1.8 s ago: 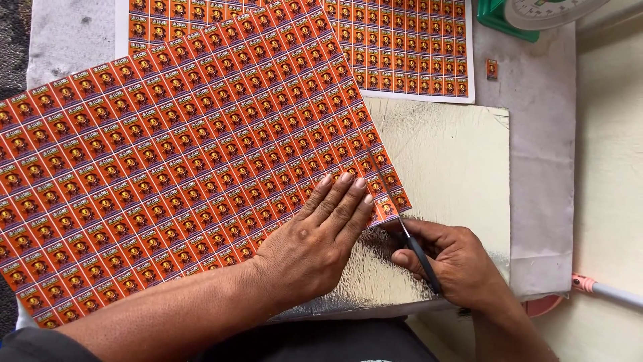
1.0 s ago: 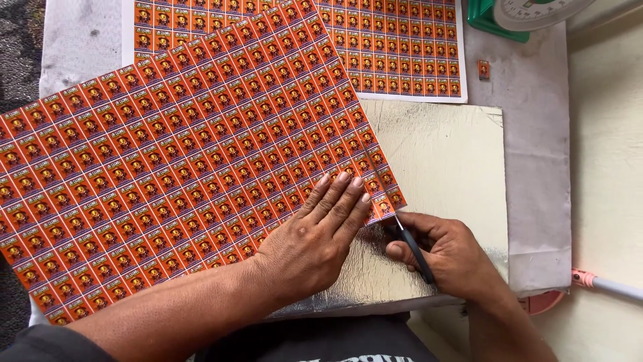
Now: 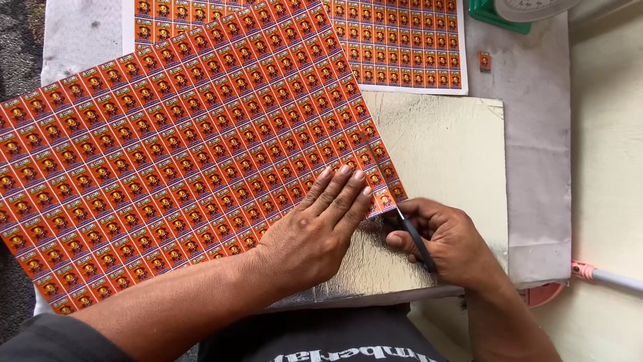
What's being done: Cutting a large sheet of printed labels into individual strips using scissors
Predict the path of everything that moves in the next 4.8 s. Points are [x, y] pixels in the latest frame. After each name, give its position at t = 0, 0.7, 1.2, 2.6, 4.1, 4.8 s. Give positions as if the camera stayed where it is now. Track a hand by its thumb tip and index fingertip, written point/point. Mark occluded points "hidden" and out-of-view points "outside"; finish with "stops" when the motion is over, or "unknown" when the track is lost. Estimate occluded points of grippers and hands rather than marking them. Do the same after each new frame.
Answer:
black-handled scissors: [399, 210] [397, 207] [395, 200] [393, 198] stops
right hand: [388, 242]/[389, 213] [388, 236]/[379, 198] [383, 226]/[374, 192] [383, 226]/[372, 195] [374, 221]/[366, 190] [375, 221]/[367, 190]

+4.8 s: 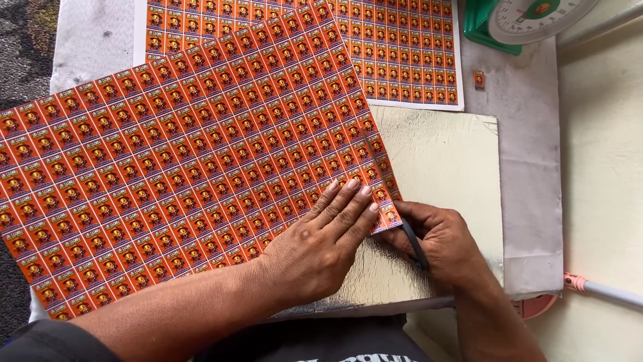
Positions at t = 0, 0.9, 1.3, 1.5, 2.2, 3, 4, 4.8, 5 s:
large sheet of orange printed labels: [199, 166] [197, 166] [189, 174] [179, 192] [210, 201] [232, 207] stops
black-handled scissors: [396, 208] [396, 209] [390, 210] [383, 221] [406, 246] [408, 247] [402, 236] stops
left hand: [352, 243]/[378, 208] [355, 242]/[379, 209] [376, 279]/[398, 254] [373, 336]/[382, 325] [329, 125]/[311, 12] [315, 129]/[297, 42] stops
right hand: [380, 235]/[372, 202] [380, 235]/[372, 203] [374, 236]/[363, 207] [365, 240]/[355, 213] [403, 283]/[395, 248] [401, 285]/[390, 242] [388, 260]/[380, 223] [389, 256]/[381, 222] [389, 254]/[380, 223]

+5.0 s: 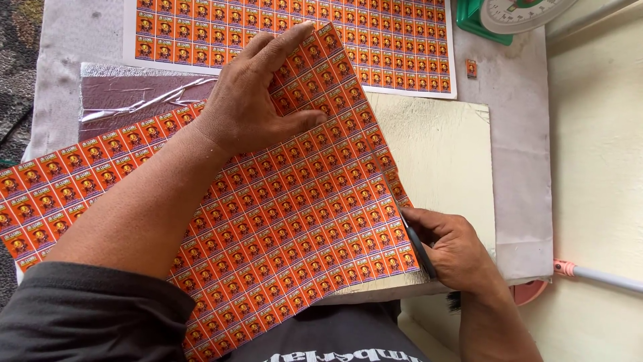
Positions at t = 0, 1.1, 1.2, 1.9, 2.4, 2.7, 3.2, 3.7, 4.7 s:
black-handled scissors: [406, 223] [406, 224] [406, 224] [407, 224] [406, 223] [407, 223] [409, 221] [400, 207] [399, 202]
left hand: [322, 117]/[308, 23] [322, 119]/[307, 21] [322, 118]/[307, 21] [322, 119]/[307, 21] [320, 118]/[306, 21] [321, 118]/[306, 21] [307, 90]/[302, 18] [312, 95]/[310, 26] [314, 98]/[310, 27]
right hand: [393, 242]/[384, 210] [390, 245]/[383, 211] [390, 245]/[383, 211] [391, 247]/[387, 209] [390, 247]/[386, 209] [388, 248]/[386, 208] [390, 251]/[382, 213] [377, 227]/[371, 189] [376, 219]/[371, 183]

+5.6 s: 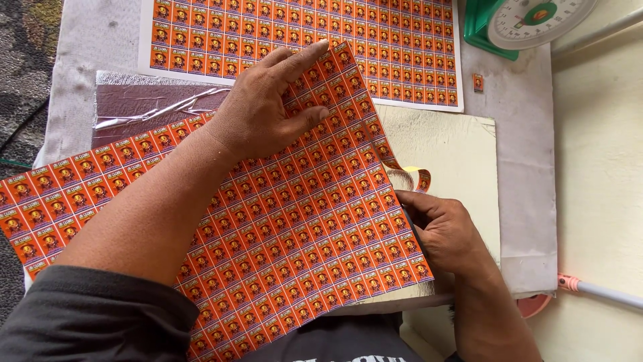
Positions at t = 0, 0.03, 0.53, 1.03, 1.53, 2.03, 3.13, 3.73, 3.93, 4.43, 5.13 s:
black-handled scissors: [406, 213] [406, 213] [405, 213] [405, 212] [405, 212] [402, 204] [397, 195] [397, 194] [397, 194] [398, 193] [393, 190]
right hand: [381, 229]/[377, 195] [381, 229]/[377, 196] [382, 230]/[377, 195] [379, 230]/[376, 194] [385, 231]/[379, 194] [381, 218]/[374, 184] [373, 213]/[370, 177] [373, 214]/[370, 177] [371, 215]/[370, 175] [372, 214]/[370, 175] [373, 206]/[366, 171]

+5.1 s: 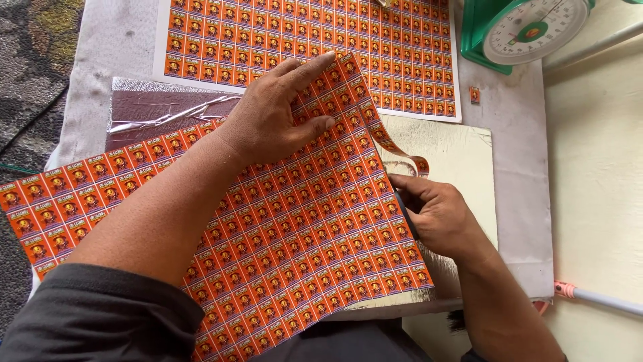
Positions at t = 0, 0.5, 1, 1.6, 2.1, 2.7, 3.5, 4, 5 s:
black-handled scissors: [397, 195] [392, 182] stops
right hand: [377, 210]/[370, 177] [369, 197]/[363, 166] stops

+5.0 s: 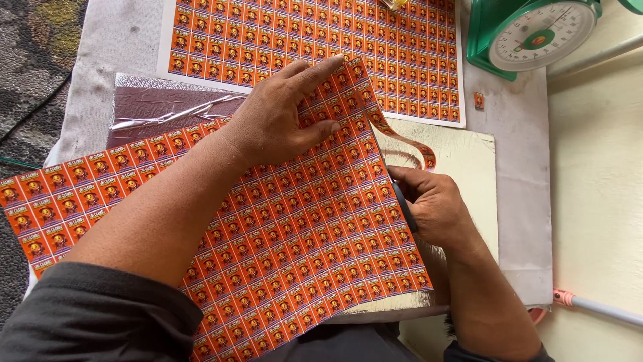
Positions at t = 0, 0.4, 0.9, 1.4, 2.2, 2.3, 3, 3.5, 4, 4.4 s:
black-handled scissors: [394, 184] [395, 185] [393, 185] [394, 185] [392, 182] [391, 177] [389, 171] stops
right hand: [373, 202]/[370, 170] [372, 200]/[369, 169] [370, 205]/[369, 171] [371, 203]/[369, 172] [372, 196]/[365, 169] [371, 193]/[363, 166] [363, 187]/[359, 157] [363, 187]/[359, 158] [362, 189]/[358, 158] [365, 180]/[360, 156]

